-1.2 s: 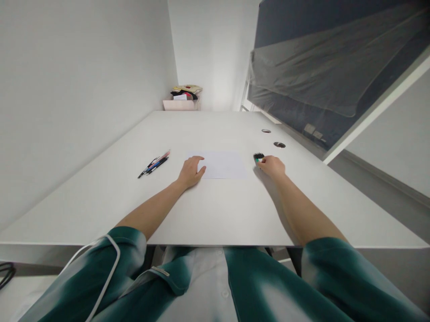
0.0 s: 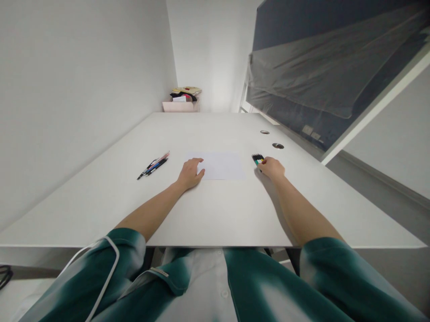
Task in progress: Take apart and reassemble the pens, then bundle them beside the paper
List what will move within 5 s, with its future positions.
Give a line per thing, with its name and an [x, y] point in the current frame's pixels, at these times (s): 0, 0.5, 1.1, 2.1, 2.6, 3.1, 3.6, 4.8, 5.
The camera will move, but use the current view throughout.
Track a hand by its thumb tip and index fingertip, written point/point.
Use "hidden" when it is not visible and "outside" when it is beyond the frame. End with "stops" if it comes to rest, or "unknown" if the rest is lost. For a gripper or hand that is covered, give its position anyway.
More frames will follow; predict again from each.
black pen barrel: hidden hidden hidden hidden [163, 162] [168, 157] [196, 168] [215, 165] [216, 166]
left hand: [203, 170]/[203, 162] [198, 167]/[198, 163] [199, 172]/[197, 166] [174, 162]/[173, 160] [162, 164]/[160, 162] [170, 159]/[169, 158] [195, 163]/[191, 154] [203, 166]/[200, 166] [202, 167]/[200, 166]
right hand: [260, 166]/[261, 165] [246, 161]/[244, 160] [229, 174]/[229, 168] [230, 170]/[230, 166] [230, 169]/[230, 165] [230, 169]/[230, 165] [225, 172]/[223, 170] [228, 167]/[229, 166] [228, 167]/[229, 166]

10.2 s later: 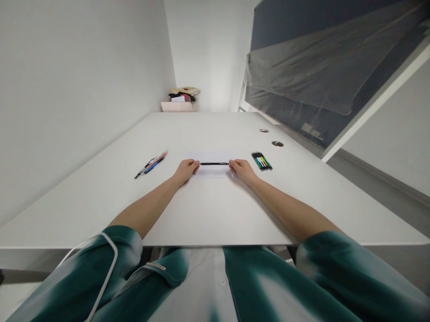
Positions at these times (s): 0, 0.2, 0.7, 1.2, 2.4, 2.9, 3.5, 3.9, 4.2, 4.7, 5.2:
left hand: [202, 161]/[198, 168] [202, 161]/[198, 168] [201, 161]/[198, 168] [201, 161]/[199, 167] [206, 167]/[206, 172] [207, 165]/[203, 173] [207, 168]/[204, 176] [207, 169]/[208, 172] [207, 171]/[209, 169] [206, 169]/[206, 173] [206, 172]/[209, 169]
right hand: [228, 160]/[229, 169] [228, 159]/[229, 168] [228, 159]/[229, 168] [228, 160]/[229, 167] [219, 171]/[220, 174] stops

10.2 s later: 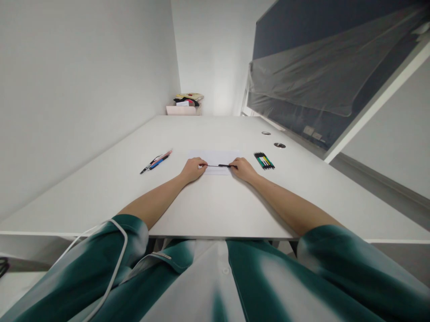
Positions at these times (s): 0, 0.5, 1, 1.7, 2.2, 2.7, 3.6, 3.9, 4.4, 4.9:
thin ink refill: [213, 165] [217, 168] [223, 169] stops
left hand: [206, 166]/[208, 167] [211, 169]/[213, 169] [207, 167]/[208, 167] [215, 172]/[217, 173] [208, 168]/[211, 167] [207, 169]/[209, 169] [213, 176]/[205, 162] stops
right hand: [232, 167]/[227, 166] [221, 170]/[219, 170] [227, 170]/[226, 171] [219, 171]/[217, 173] [222, 172]/[221, 173] [223, 173]/[221, 173] [223, 174]/[227, 160] [222, 176]/[227, 164] stops

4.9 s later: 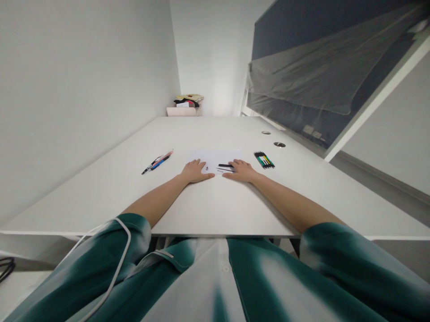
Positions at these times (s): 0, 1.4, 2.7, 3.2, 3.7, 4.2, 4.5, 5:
left hand: [214, 175]/[205, 163] [214, 176]/[212, 160] [211, 171]/[212, 173] [212, 171]/[213, 172] [212, 171]/[213, 172] [216, 172]/[217, 172] [215, 170]/[217, 166] [206, 168]/[207, 168]
right hand: [223, 174]/[228, 163] [224, 171]/[226, 162] [226, 170]/[225, 171] [224, 171]/[222, 172] [224, 171]/[222, 172] [222, 171]/[219, 172] [224, 172]/[220, 172] [228, 170]/[223, 170]

